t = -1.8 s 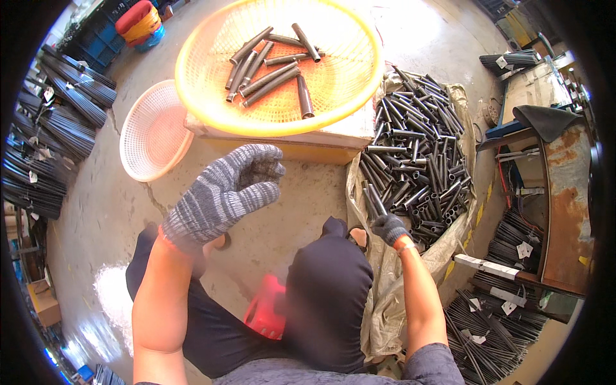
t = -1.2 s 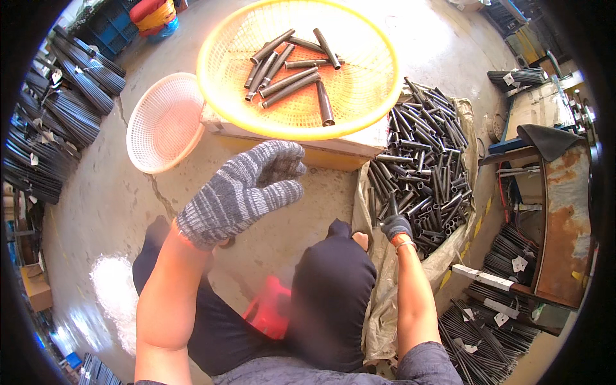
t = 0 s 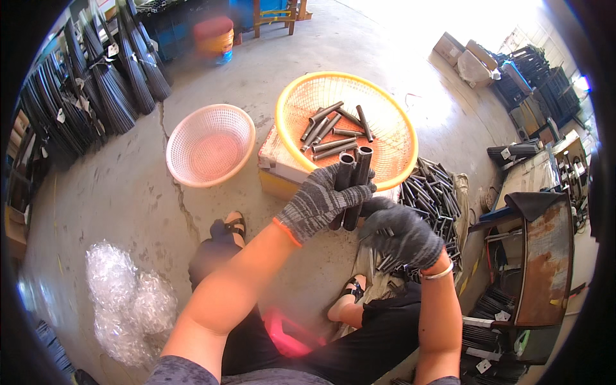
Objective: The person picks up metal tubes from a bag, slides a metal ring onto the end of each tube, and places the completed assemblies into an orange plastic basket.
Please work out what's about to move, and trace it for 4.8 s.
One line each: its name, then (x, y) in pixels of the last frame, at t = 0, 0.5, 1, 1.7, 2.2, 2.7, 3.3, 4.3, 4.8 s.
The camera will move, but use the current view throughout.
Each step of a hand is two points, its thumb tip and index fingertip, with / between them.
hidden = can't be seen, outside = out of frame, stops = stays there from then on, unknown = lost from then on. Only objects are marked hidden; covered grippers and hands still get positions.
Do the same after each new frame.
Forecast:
pair of dark metal tubes: (350, 189) (358, 201) (351, 196) (360, 205) (353, 200) (345, 213) (342, 199) (348, 200) (341, 217)
small flat metal blade: hidden (385, 206) (376, 193) hidden hidden (400, 182) hidden hidden hidden
left hand: (370, 190)/(373, 176) (374, 215)/(378, 200) (361, 210)/(363, 193) (364, 213)/(359, 198) (364, 217)/(364, 199) (348, 234)/(359, 210) (360, 222)/(356, 190) (352, 214)/(356, 200) (353, 221)/(359, 205)
right hand: (367, 238)/(366, 232) (394, 198)/(393, 191) (384, 198)/(386, 191) (378, 200)/(379, 191) (377, 196)/(378, 192) (399, 186)/(402, 183) (362, 214)/(366, 205) (373, 205)/(374, 196) (370, 205)/(371, 197)

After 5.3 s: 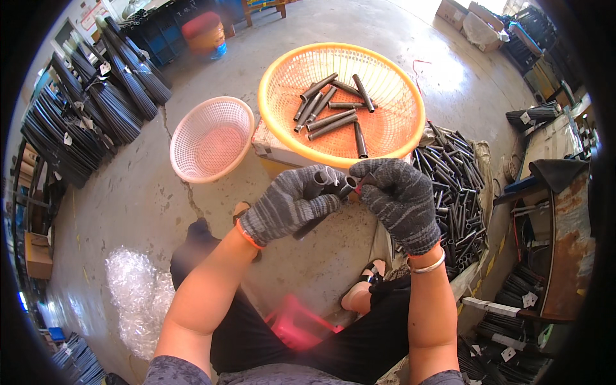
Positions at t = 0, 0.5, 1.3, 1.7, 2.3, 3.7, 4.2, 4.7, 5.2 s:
pair of dark metal tubes: (323, 200) (334, 193) (322, 220) (317, 214) (316, 211) (314, 137) (352, 140) stops
small flat metal blade: (364, 182) (361, 181) (356, 180) (431, 144) (447, 144) (444, 144) (442, 145) (461, 136) (412, 237)
left hand: (337, 203)/(345, 187) (335, 200)/(343, 186) (342, 217)/(354, 200) (335, 214)/(345, 198) (331, 216)/(337, 200) (313, 149)/(321, 123) (314, 166)/(315, 128) (324, 176)/(328, 140) (303, 192)/(304, 151)
right hand: (368, 189)/(368, 180) (363, 188)/(363, 177) (364, 177)/(368, 170) (427, 148)/(433, 146) (455, 147)/(460, 144) (448, 148)/(448, 142) (446, 149)/(444, 144) (465, 138)/(466, 138) (404, 229)/(405, 231)

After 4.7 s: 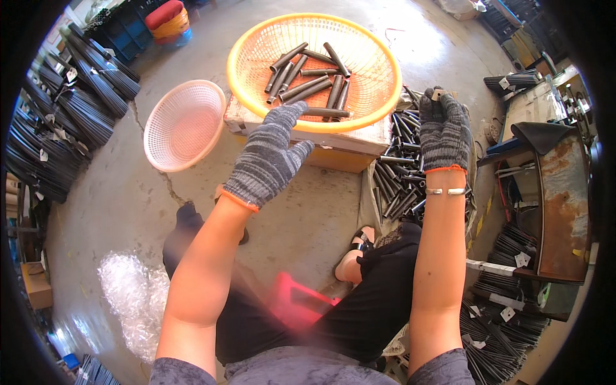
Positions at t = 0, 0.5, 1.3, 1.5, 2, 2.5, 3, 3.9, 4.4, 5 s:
pair of dark metal tubes: hidden hidden hidden hidden (371, 208) (368, 206) (370, 207) (383, 211) (398, 185) (332, 142)
small flat metal blade: (440, 94) (397, 201) hidden hidden hidden hidden hidden hidden hidden (367, 121)
left hand: (300, 144)/(301, 106) (280, 162)/(277, 119) (281, 185)/(283, 147) (285, 186)/(287, 149) (285, 188)/(291, 153) (301, 192)/(313, 159) (307, 192)/(321, 161) (322, 195)/(334, 165) (366, 196)/(394, 163) (350, 157)/(348, 137)
right hand: (444, 96)/(445, 96) (388, 194)/(389, 196) (358, 194)/(367, 193) (357, 197)/(362, 196) (377, 223)/(383, 222) (367, 227)/(368, 224) (368, 227)/(370, 225) (381, 231)/(382, 232) (410, 224)/(404, 210) (375, 126)/(375, 123)

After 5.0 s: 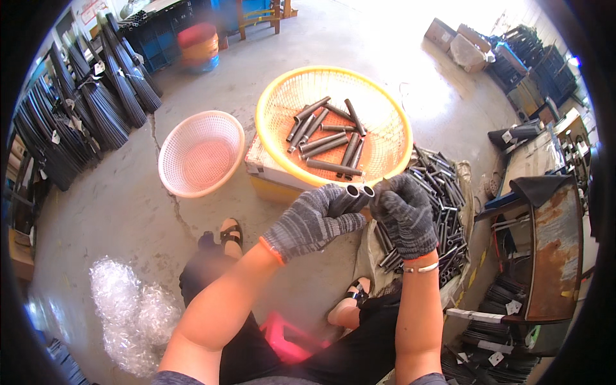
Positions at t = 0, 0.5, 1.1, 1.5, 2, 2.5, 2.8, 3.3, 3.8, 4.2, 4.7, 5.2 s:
pair of dark metal tubes: (349, 203) (339, 203) (336, 206) (330, 219) (337, 221) (317, 212) (328, 203) (313, 206) (328, 210) (325, 200) (337, 206) (319, 214)
small flat metal blade: (381, 188) (389, 198) (380, 197) (372, 196) (371, 206) (423, 165) (362, 193) (370, 195) (372, 195) (372, 195) (390, 181) (406, 169)
left hand: (363, 218)/(363, 200) (367, 220)/(371, 199) (357, 228)/(364, 211) (356, 236)/(361, 224) (352, 246)/(361, 227) (341, 225)/(347, 200) (345, 223)/(346, 191) (351, 221)/(339, 178) (357, 245)/(348, 186) (347, 229)/(347, 205) (352, 232)/(351, 213) (342, 218)/(344, 207)
right hand: (388, 193)/(387, 190) (388, 206)/(394, 197) (374, 210)/(377, 199) (372, 203)/(376, 199) (382, 197)/(389, 192) (412, 179)/(419, 177) (364, 206)/(371, 200) (374, 199)/(380, 194) (369, 204)/(372, 198) (368, 202)/(374, 197) (370, 197)/(374, 191) (405, 180)/(412, 171)

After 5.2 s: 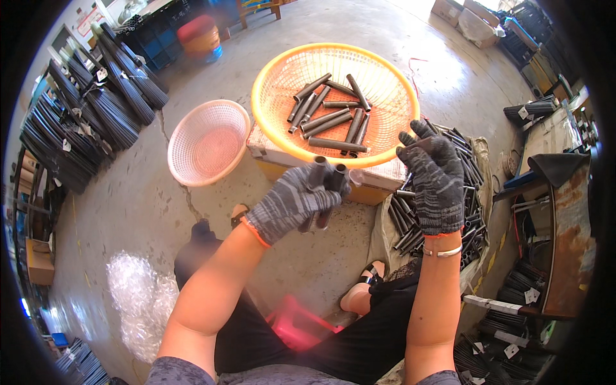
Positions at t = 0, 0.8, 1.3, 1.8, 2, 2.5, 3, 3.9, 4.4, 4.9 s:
pair of dark metal tubes: (322, 194) (379, 128) (389, 126) (320, 108) stops
small flat metal blade: (408, 140) (351, 157) (366, 157) (400, 141) (435, 126) hidden hidden hidden hidden hidden
woven sack of metal tubes: (436, 200) (436, 200) (436, 200) (436, 200) (436, 200) (436, 200) (433, 224) (438, 224) (437, 229) (430, 233)
left hand: (338, 196)/(341, 185) (315, 165)/(309, 145) (321, 173)/(321, 152) (321, 172)/(323, 155) (326, 159)/(329, 145) (325, 163)/(329, 148) (331, 193)/(330, 172) (335, 203)/(337, 181) (334, 210)/(341, 186) (335, 214)/(342, 190)
right hand: (407, 152)/(415, 141) (364, 163)/(363, 158) (369, 163)/(371, 157) (401, 145)/(408, 141) (436, 130)/(443, 128) (454, 241)/(454, 244) (433, 289)/(441, 291) (475, 290)/(478, 287) (478, 292)/(481, 287) (466, 314)/(470, 314)

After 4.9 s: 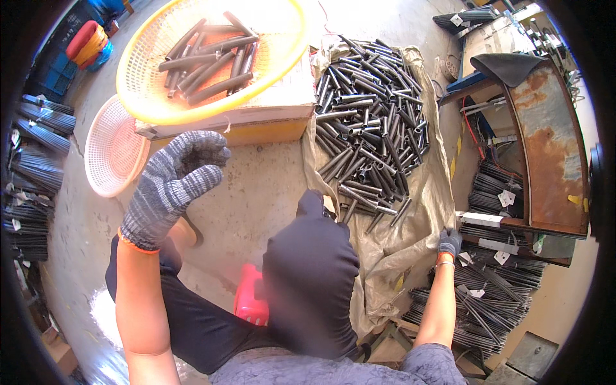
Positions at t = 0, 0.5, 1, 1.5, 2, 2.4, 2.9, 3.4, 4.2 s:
pair of dark metal tubes: hidden hidden (355, 206) (341, 215) (331, 211) (348, 205) hidden hidden (267, 162)
left hand: (217, 175)/(221, 142) (223, 180)/(226, 145) (224, 184)/(227, 149) (228, 182)/(231, 149) (231, 186)/(233, 152) (224, 175)/(227, 144) (198, 146)/(198, 122) (175, 138)/(182, 114) (194, 149)/(167, 111)
right hand: (443, 232)/(447, 232) (369, 208)/(374, 199) (346, 224)/(349, 223) (335, 232)/(335, 229) (332, 227)/(331, 225) (356, 222)/(356, 221) (416, 267)/(415, 264) (431, 275)/(436, 269) (322, 179)/(314, 177)

